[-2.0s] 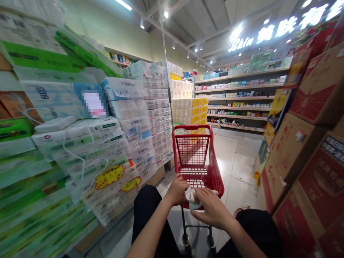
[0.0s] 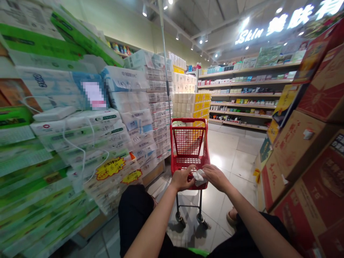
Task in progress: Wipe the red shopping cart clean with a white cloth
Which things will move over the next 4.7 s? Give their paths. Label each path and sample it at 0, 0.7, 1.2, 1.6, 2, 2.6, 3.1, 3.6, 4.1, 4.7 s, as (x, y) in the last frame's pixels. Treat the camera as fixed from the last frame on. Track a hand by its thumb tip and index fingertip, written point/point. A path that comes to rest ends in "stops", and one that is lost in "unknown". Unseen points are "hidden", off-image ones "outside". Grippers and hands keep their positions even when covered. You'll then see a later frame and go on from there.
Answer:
red shopping cart: (190, 156) (185, 156) (187, 156) (187, 156) (186, 156) (188, 158) (189, 160) (192, 159) (194, 158) (197, 158)
white cloth: (199, 177) (190, 175) (196, 158) (189, 181) (189, 184) (199, 176) (201, 164) (188, 185) (200, 173) (194, 177)
left hand: (195, 179)/(195, 167) (181, 164)/(180, 172) (182, 166)/(179, 170) (181, 166)/(180, 170) (181, 166)/(180, 171) (181, 167)/(179, 172) (181, 169)/(179, 174) (173, 163)/(175, 168) (179, 162)/(178, 161) (186, 172)/(183, 171)
right hand: (203, 175)/(200, 175) (194, 176)/(193, 176) (203, 159)/(198, 155) (193, 181)/(190, 175) (191, 181)/(188, 177) (201, 171)/(195, 174) (203, 161)/(199, 159) (188, 186)/(182, 178) (201, 167)/(198, 162) (192, 170)/(194, 166)

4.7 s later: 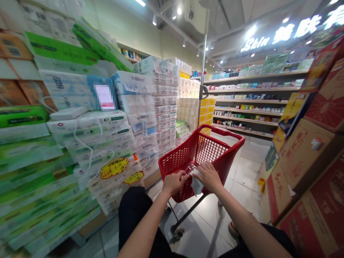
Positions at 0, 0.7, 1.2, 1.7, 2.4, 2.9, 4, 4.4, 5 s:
white cloth: (197, 182) (195, 177) (214, 167) (191, 181) (191, 181) (205, 174) (192, 182) (199, 178) (184, 187)
left hand: (188, 176)/(185, 175) (187, 173)/(183, 177) (186, 174)/(183, 179) (186, 173)/(183, 175) (189, 173)/(186, 172) (191, 174)/(187, 172) (190, 175)/(187, 165) (201, 181)/(200, 168) (185, 187)/(187, 180)
right hand: (195, 175)/(197, 171) (193, 178)/(192, 169) (215, 163)/(213, 156) (188, 187)/(189, 171) (190, 186)/(190, 171) (205, 168)/(204, 161) (195, 180)/(191, 168) (207, 167)/(202, 161) (210, 167)/(204, 163)

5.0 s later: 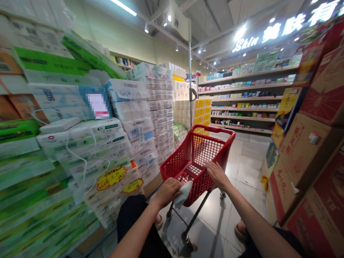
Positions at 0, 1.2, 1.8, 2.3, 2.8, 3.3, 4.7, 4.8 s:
red shopping cart: (197, 166) (203, 171) (201, 171) (200, 172) (195, 170) (197, 172) (198, 170) (199, 170)
white cloth: (183, 193) (191, 198) (179, 188) (192, 193) (191, 195) (179, 171) (188, 178) (192, 185)
left hand: (184, 193)/(186, 185) (193, 194)/(192, 189) (177, 185)/(184, 180) (190, 197)/(194, 190) (189, 197)/(194, 191) (178, 170)/(182, 165) (187, 178)/(191, 174) (193, 186)/(195, 182)
right hand: (208, 169)/(202, 166) (199, 189)/(204, 196) (202, 194)/(205, 198) (208, 194)/(210, 198) (203, 188)/(206, 195) (203, 195)/(206, 198) (203, 195)/(203, 196) (202, 195)/(203, 196)

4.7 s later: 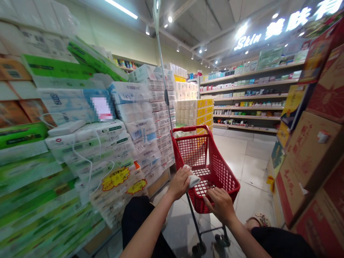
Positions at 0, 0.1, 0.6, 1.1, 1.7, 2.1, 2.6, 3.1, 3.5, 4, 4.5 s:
red shopping cart: (202, 171) (202, 170) (201, 170) (202, 170) (202, 170) (202, 170) (200, 169) (198, 167) (195, 168) (195, 168) (198, 169)
white cloth: (192, 178) (196, 186) (199, 192) (192, 178) (196, 185) (196, 184) (205, 195) (204, 180) (204, 182) (189, 169) (186, 167)
left hand: (191, 179)/(194, 175) (197, 187)/(199, 183) (197, 192)/(200, 187) (192, 181)/(196, 177) (193, 184)/(196, 180) (195, 185)/(198, 181) (203, 196)/(204, 188) (203, 178)/(202, 175) (201, 182)/(203, 174) (188, 173)/(191, 164) (181, 171)/(189, 165)
right hand: (207, 196)/(208, 197) (206, 196)/(207, 197) (207, 197)/(209, 197) (206, 197)/(209, 199) (206, 196)/(209, 198) (208, 197)/(210, 198) (215, 193)/(213, 196) (206, 189)/(209, 189) (209, 190)/(213, 191) (210, 190)/(213, 191) (213, 192)/(217, 194)

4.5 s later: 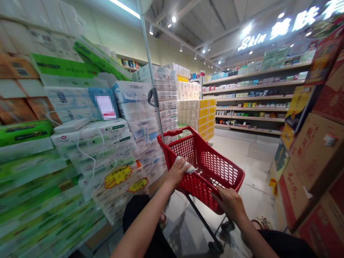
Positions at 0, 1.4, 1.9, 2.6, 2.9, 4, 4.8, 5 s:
white cloth: (188, 167) (188, 174) (190, 186) (186, 185) (182, 191) (195, 192) (201, 202) (213, 207)
left hand: (183, 171)/(191, 165) (186, 183)/(194, 176) (194, 201)/(200, 189) (192, 195)/(196, 189) (203, 205)/(203, 188) (196, 189)/(198, 182) (191, 189)/(191, 195) (189, 188)/(190, 196)
right hand: (214, 193)/(218, 195) (209, 205)/(208, 191) (206, 202)/(214, 198) (204, 200)/(206, 194) (208, 200)/(211, 197) (200, 197)/(199, 194) (205, 198)/(205, 194) (218, 199)/(211, 194)

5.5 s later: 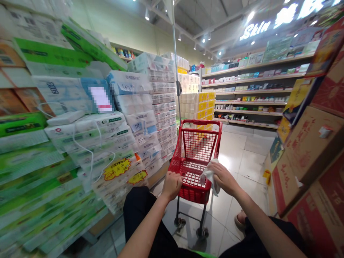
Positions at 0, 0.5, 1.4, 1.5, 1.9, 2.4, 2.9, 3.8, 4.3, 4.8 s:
red shopping cart: (194, 163) (194, 165) (195, 164) (195, 163) (195, 168) (195, 167) (196, 164) (205, 164) (206, 163) (203, 162)
white cloth: (211, 177) (206, 180) (210, 168) (210, 169) (202, 189) (211, 165) (200, 185) (215, 175) (203, 182) (217, 166)
left hand: (181, 177)/(182, 185) (175, 176)/(176, 185) (178, 178)/(176, 184) (178, 177)/(176, 184) (171, 181)/(167, 187) (186, 185)/(183, 188) (199, 191)/(193, 191) (193, 189)/(188, 192) (194, 188)/(190, 190) (197, 193)/(190, 191)
right hand: (213, 173)/(206, 171) (208, 174)/(203, 174) (211, 163)/(207, 163) (210, 163)/(206, 163) (202, 186)/(197, 182) (211, 165)/(207, 164) (200, 184)/(195, 178) (214, 171)/(210, 165) (202, 181)/(199, 173) (216, 165)/(213, 159)

